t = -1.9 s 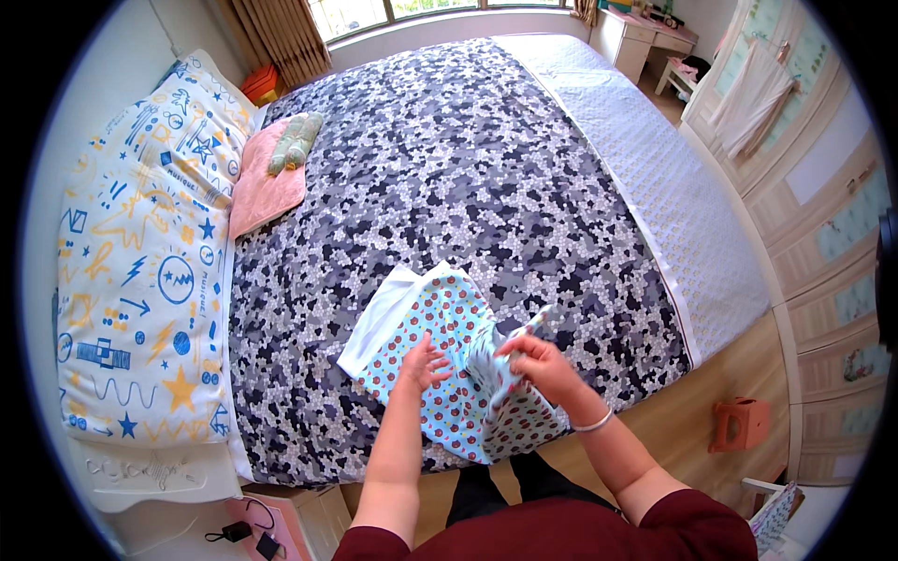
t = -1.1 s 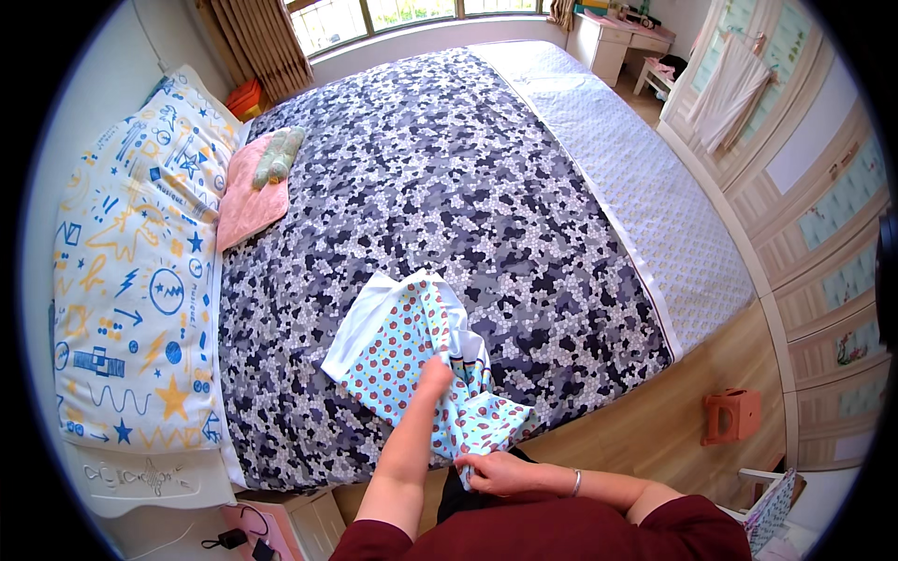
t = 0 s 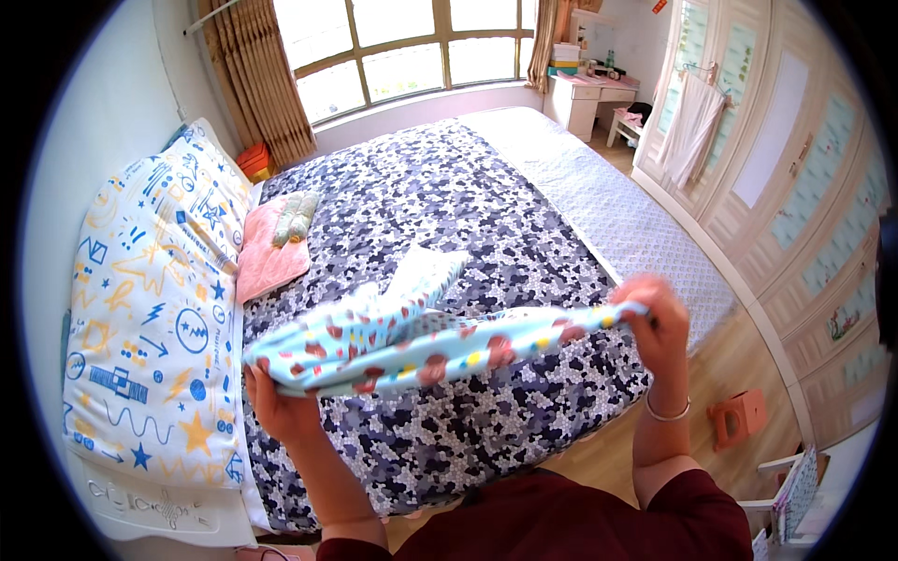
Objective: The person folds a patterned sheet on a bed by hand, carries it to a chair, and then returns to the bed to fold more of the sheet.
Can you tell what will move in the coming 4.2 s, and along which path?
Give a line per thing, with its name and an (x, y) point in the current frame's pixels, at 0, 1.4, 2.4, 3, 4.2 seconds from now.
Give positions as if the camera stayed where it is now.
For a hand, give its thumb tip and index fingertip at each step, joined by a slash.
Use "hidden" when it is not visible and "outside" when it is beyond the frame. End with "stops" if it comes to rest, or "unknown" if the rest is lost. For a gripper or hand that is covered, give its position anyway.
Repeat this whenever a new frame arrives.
light blue bear-patterned sheet: (414, 337) (484, 401) (461, 371) (486, 391) (474, 385)
left hand: (254, 368)/(256, 346) (409, 485)/(410, 489) (513, 432)/(516, 421) (514, 422)/(530, 415) (466, 443)/(459, 436)
right hand: (621, 310)/(624, 307) (604, 437)/(602, 427) (499, 435)/(501, 426) (556, 405)/(548, 399) (542, 364)/(537, 362)

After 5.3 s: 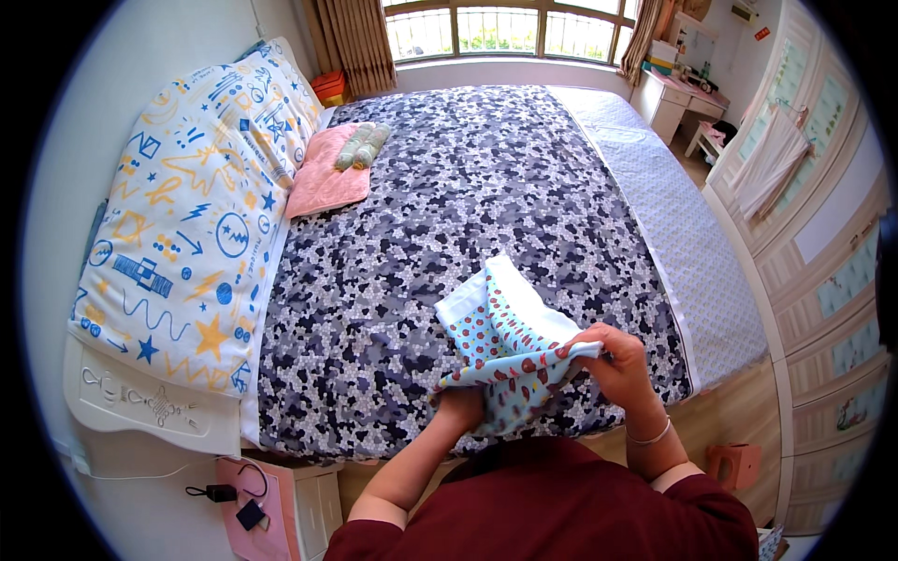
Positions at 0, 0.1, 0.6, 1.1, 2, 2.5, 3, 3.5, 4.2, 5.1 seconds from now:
light blue bear-patterned sheet: (508, 353) (511, 357) (550, 354) (577, 402) (577, 419) (539, 309) (582, 119) (529, 362) (526, 350) (508, 340)
left hand: (483, 387)/(486, 371) (473, 415)/(473, 407) (432, 432)/(402, 427) (345, 441)/(345, 435) (333, 495)/(341, 484) (424, 229)/(419, 223) (295, 130)/(271, 129) (413, 432)/(401, 425) (426, 394)/(422, 392) (437, 359)/(419, 356)
right hand: (578, 355)/(573, 349) (594, 337)/(589, 335) (742, 278)/(729, 273) (802, 304)/(794, 297) (797, 316)/(790, 318) (656, 192)/(652, 198) (788, 134)/(778, 122) (640, 405)/(633, 406) (616, 386)/(609, 388) (576, 347)/(590, 351)

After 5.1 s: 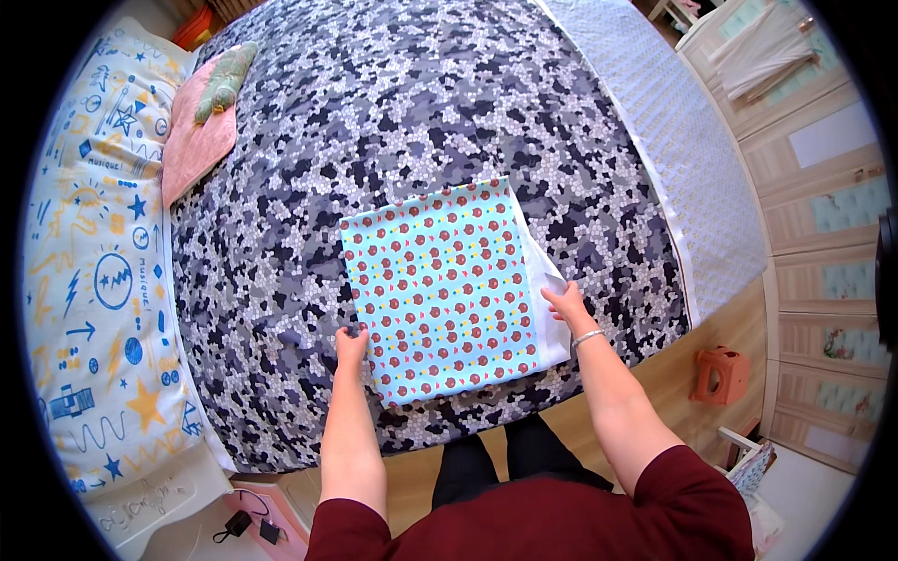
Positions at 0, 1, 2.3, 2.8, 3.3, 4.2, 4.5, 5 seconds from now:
light blue bear-patterned sheet: (449, 292) (495, 388) (682, 498) (729, 466) (741, 477) (737, 487) stops
left hand: (367, 333)/(347, 331) (426, 439)/(422, 440) (699, 451)/(693, 449) (748, 422)/(744, 422) (759, 450)/(755, 449) (752, 457)/(751, 454) (747, 446)/(745, 442) (750, 422)/(749, 423)
right hand: (543, 291)/(562, 290) (571, 435)/(567, 422) (646, 551)/(646, 544) (702, 514)/(699, 507) (724, 510)/(721, 507) (724, 498)/(716, 502) (725, 493)/(716, 498) (719, 495)/(715, 495)

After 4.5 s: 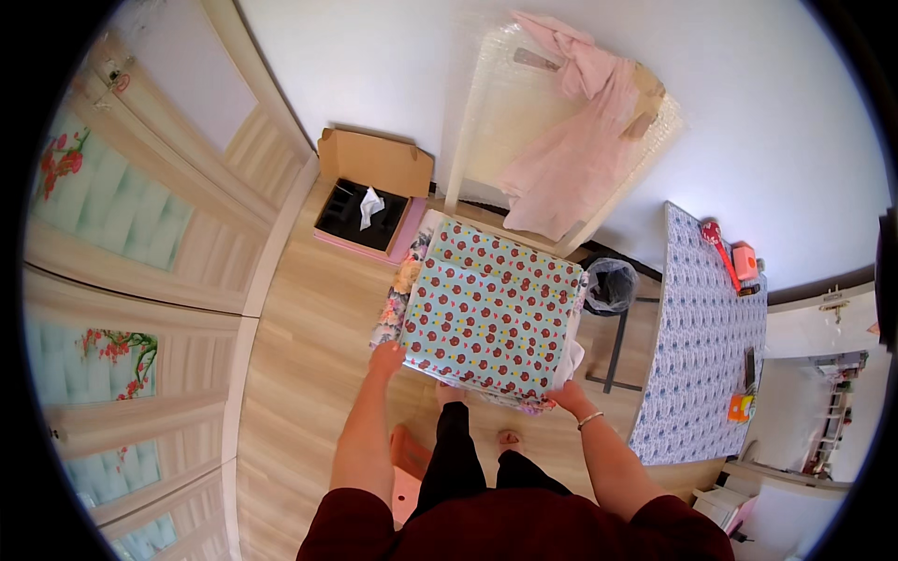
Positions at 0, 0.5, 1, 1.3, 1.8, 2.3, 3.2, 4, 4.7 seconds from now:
left hand: (404, 348)/(398, 354) (405, 459)/(410, 461) (473, 551)/(478, 549) outside outside outside outside outside outside
right hand: (547, 395)/(559, 390) (561, 419)/(560, 413) (535, 448)/(538, 448) (495, 488)/(500, 488) outside outside (318, 560)/outside (252, 555)/(254, 554) unknown

